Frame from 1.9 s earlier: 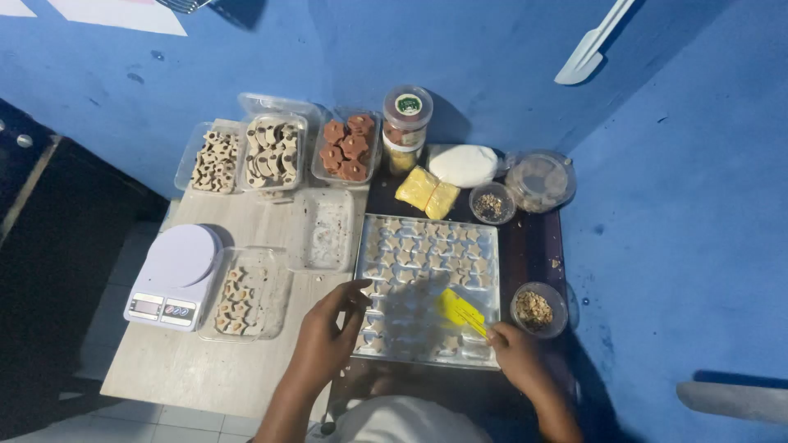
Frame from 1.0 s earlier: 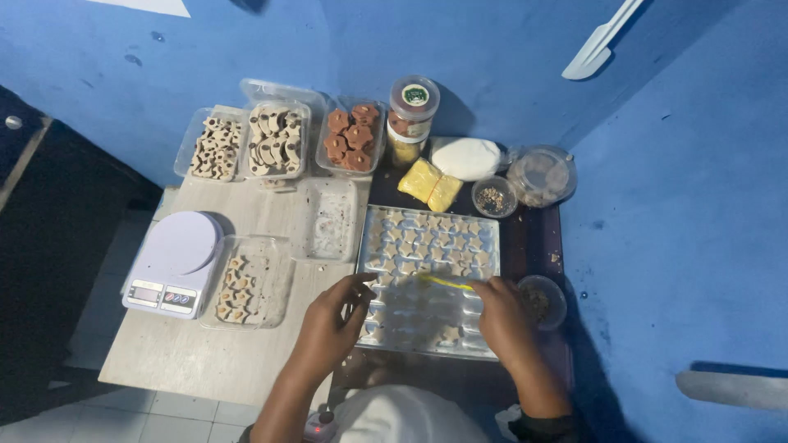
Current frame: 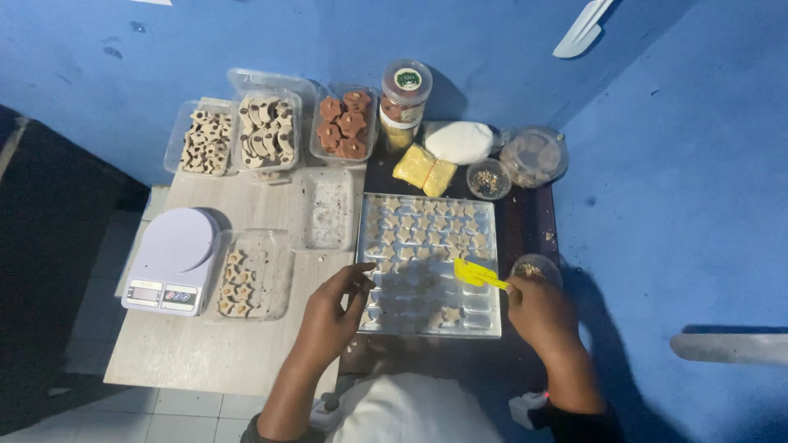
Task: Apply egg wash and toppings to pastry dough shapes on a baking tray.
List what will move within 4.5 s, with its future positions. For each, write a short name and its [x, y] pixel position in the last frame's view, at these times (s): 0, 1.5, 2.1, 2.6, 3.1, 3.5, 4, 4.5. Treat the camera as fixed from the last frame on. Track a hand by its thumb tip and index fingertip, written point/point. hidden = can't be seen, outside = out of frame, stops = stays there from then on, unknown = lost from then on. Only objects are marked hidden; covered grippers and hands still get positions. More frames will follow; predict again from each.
yellow plastic spatula: [480, 276] [446, 301] [448, 294] [451, 288] [447, 284] [451, 283] [449, 279] [445, 287]
left hand: [364, 292]/[371, 264] [316, 281]/[320, 254] [316, 279]/[322, 255] [316, 281]/[321, 257] [321, 285]/[326, 259] [321, 284]/[325, 261] [321, 292]/[326, 266] [346, 298]/[347, 272]
right hand: [511, 288]/[509, 284] [466, 305]/[475, 308] [470, 301]/[478, 304] [472, 298]/[478, 303] [468, 296]/[473, 300] [472, 301]/[476, 304] [472, 293]/[475, 291] [465, 298]/[472, 301]

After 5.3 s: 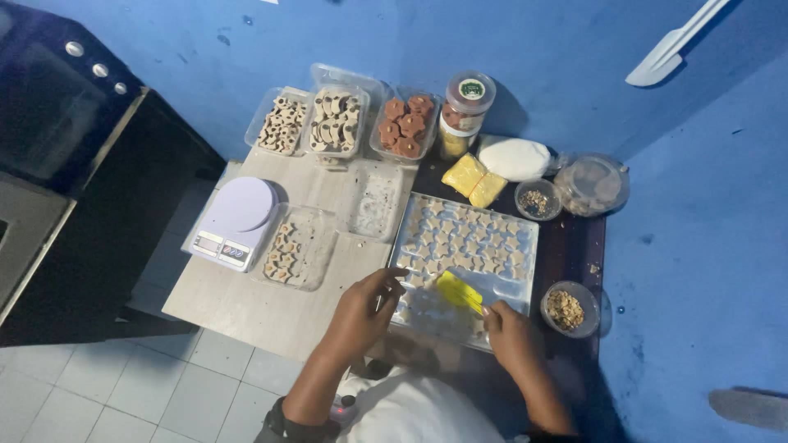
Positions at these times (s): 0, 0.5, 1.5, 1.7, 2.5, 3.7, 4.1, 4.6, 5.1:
yellow plastic spatula: [463, 293] [469, 289] [469, 301] [451, 297] [468, 280] [295, 220] [288, 212] [268, 220] [269, 220]
left hand: [395, 296]/[405, 272] [399, 316]/[409, 289] [404, 297]/[411, 281] [403, 306]/[411, 289] [367, 299]/[373, 285] [288, 266]/[285, 236] [291, 265]/[289, 235] [266, 268]/[264, 248] [260, 269]/[263, 249]
right hand: [485, 311]/[490, 314] [493, 307]/[497, 307] [486, 312]/[492, 320] [468, 309]/[473, 318] [490, 296]/[493, 298] [310, 206]/[312, 207] [307, 195]/[305, 196] [291, 208]/[288, 207] [295, 216]/[293, 214]

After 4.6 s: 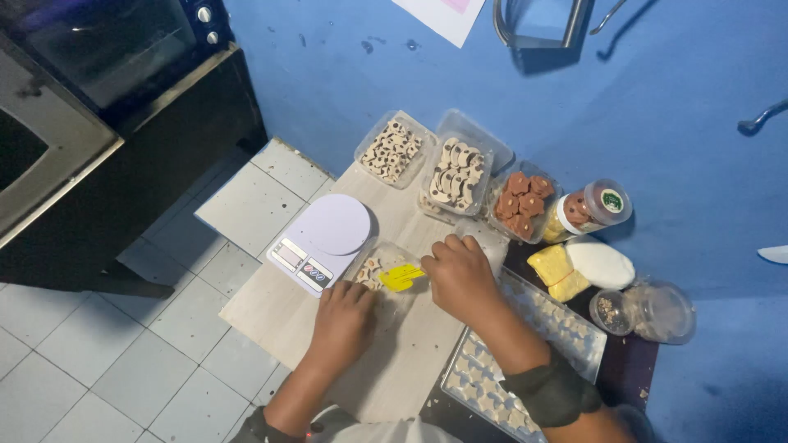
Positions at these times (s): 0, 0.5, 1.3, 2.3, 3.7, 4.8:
yellow plastic spatula: [404, 277] [401, 276] [408, 275] [409, 274] [425, 291] outside
left hand: [371, 319]/[376, 297] [365, 317]/[374, 297] [368, 319]/[375, 300] [373, 324]/[380, 299] [379, 329]/[391, 304] outside
right hand: [434, 274]/[430, 272] [431, 282]/[429, 279] [438, 285]/[437, 279] [437, 288]/[432, 277] [463, 314]/[459, 302] outside

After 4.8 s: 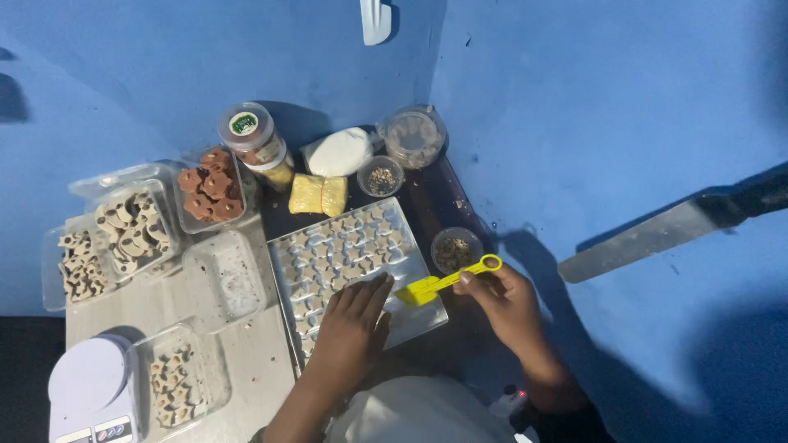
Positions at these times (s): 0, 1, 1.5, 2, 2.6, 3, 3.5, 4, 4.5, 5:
yellow plastic spatula: [437, 284] [488, 251] [474, 295] [475, 303] stops
left hand: [386, 319]/[387, 279] [403, 300]/[406, 285] [423, 310]/[425, 296] [412, 335]/[413, 318] [403, 342]/[401, 324] [400, 343]/[398, 326] stops
right hand: [467, 279]/[464, 273] [511, 283]/[511, 272] [501, 309]/[496, 298] [478, 262]/[469, 255] [463, 264]/[461, 257] [460, 266]/[458, 256] [458, 259]/[457, 258] [466, 258]/[462, 253] [459, 265]/[456, 260] [457, 263]/[460, 262]

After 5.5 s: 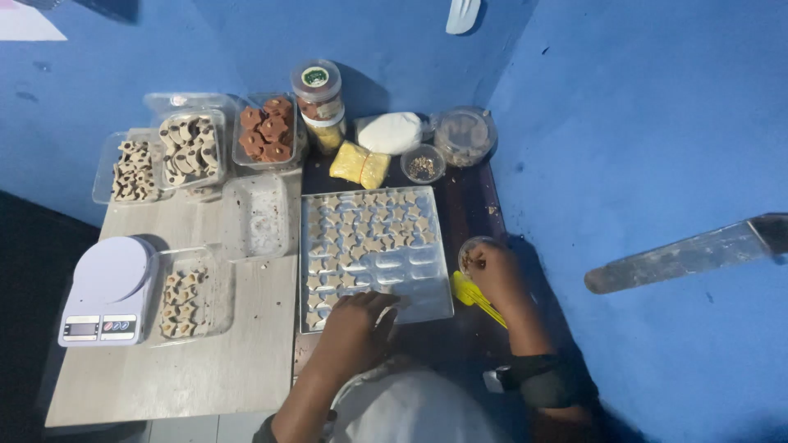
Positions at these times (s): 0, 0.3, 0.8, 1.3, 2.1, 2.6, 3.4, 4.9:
yellow plastic spatula: [474, 297] [474, 297] [474, 297] [474, 297] [474, 297] [474, 297] [477, 298] [431, 316]
left hand: [392, 317]/[397, 301] [364, 312]/[367, 292] [341, 307]/[348, 293] [348, 323]/[354, 304] [356, 342]/[358, 317] [364, 341]/[368, 318] [459, 334]/[463, 322] [337, 292]/[341, 272]
right hand: [471, 262]/[473, 257] [472, 273]/[472, 268] [415, 308]/[414, 301] [407, 310]/[408, 306] [419, 310]/[408, 299] [421, 304]/[409, 294] [481, 312]/[488, 303] [474, 342]/[469, 329]

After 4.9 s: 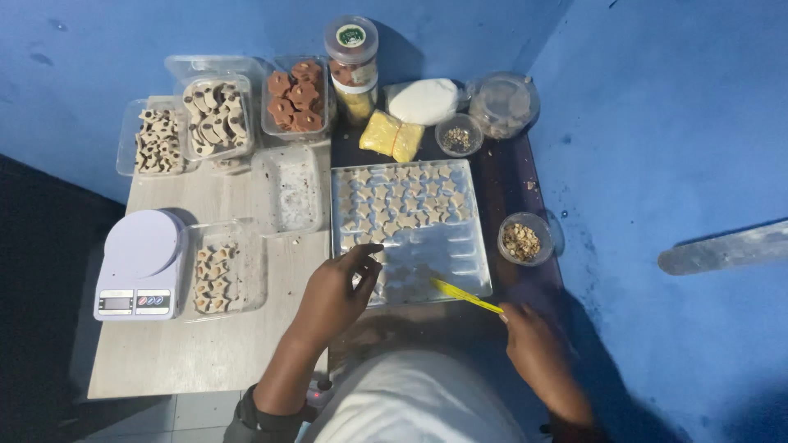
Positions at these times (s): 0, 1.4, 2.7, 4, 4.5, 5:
yellow plastic spatula: [465, 295] [472, 279] [437, 248] [442, 252] [440, 259] [438, 261]
star-shaped dough piece: [426, 273] [426, 273] [422, 219] [395, 239] [383, 239] [375, 233]
left hand: [375, 271]/[379, 250] [354, 263]/[359, 248] [378, 279]/[381, 268] [265, 281]/[270, 266] [274, 274]/[281, 257] [283, 276]/[288, 261]
right hand: [510, 322]/[504, 309] [503, 307]/[505, 307] [453, 261]/[467, 273] [471, 263]/[476, 265] [472, 276]/[474, 281] [470, 277]/[471, 284]

